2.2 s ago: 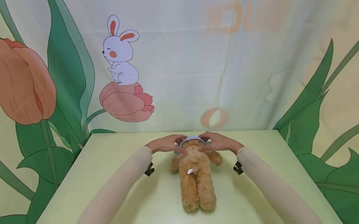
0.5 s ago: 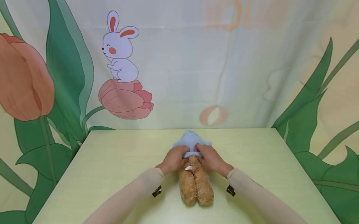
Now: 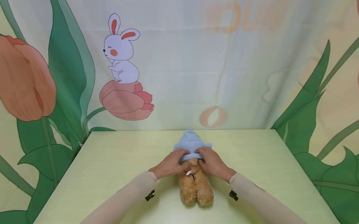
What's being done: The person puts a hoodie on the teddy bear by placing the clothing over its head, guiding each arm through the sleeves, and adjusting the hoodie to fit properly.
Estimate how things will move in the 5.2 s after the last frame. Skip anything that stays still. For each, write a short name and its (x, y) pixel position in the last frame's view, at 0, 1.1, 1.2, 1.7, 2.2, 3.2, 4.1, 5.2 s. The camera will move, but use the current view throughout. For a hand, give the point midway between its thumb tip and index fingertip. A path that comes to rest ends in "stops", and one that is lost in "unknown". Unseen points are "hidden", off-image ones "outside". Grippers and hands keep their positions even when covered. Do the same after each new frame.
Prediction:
light blue toy hoodie: (191, 144) (193, 145) (193, 145) (192, 145) (193, 148) (193, 152) stops
left hand: (185, 154) (184, 151) (183, 150) (184, 151) (184, 154) (182, 164) (180, 148) (185, 139)
right hand: (191, 152) (191, 150) (192, 150) (192, 151) (192, 153) (193, 164) (195, 148) (192, 139)

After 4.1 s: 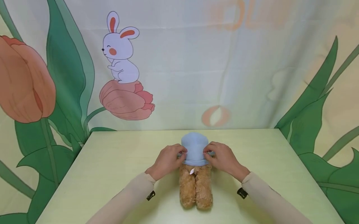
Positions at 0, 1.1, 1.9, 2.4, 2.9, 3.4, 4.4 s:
left hand: (182, 149) (186, 139) (187, 140) (186, 139) (186, 142) stops
right hand: (197, 149) (193, 139) (192, 140) (192, 138) (193, 141) stops

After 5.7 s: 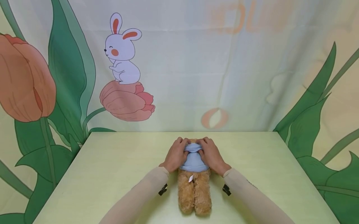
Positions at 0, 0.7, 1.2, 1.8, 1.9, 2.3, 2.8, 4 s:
tan plush teddy bear: (194, 175) (193, 178) (193, 177) (195, 176) (195, 175) (194, 171) (190, 164) (190, 166)
light blue toy hoodie: (194, 158) (194, 163) (192, 161) (191, 159) (191, 158) (192, 152) (192, 145) (185, 145)
left hand: (185, 143) (183, 150) (179, 147) (178, 155) (179, 154) (178, 155) (176, 148) (183, 151)
right hand: (191, 142) (194, 150) (197, 149) (188, 157) (189, 156) (190, 151) (191, 147) (191, 148)

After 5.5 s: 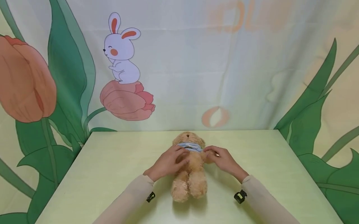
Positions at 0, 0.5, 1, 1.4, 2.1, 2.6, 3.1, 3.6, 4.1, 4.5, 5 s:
left hand: (184, 152) (186, 153) (186, 153) (186, 153) (188, 154) stops
right hand: (199, 147) (196, 151) (194, 150) (192, 152) (193, 155) (195, 152) (195, 155) (198, 153) (197, 150) stops

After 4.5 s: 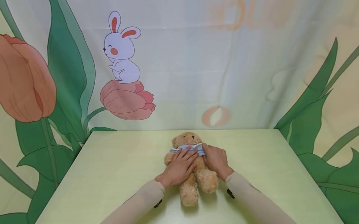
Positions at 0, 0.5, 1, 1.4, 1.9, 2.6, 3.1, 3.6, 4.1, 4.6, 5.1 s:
right hand: (199, 147) (198, 147) (199, 149) (200, 149) (200, 149) (209, 149) (205, 144) (205, 150) (202, 148) (201, 150) (204, 150)

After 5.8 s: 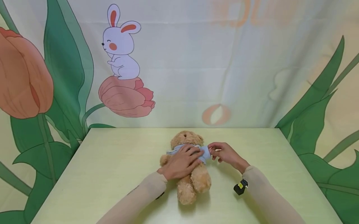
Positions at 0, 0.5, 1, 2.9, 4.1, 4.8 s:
light blue toy hoodie: (194, 151) (192, 151) (191, 151) (187, 149) stops
left hand: (196, 152) (195, 155) (196, 154) (172, 153) (177, 151) (176, 153)
right hand: (201, 145) (205, 146) (202, 144) (187, 152) (186, 150) (183, 152)

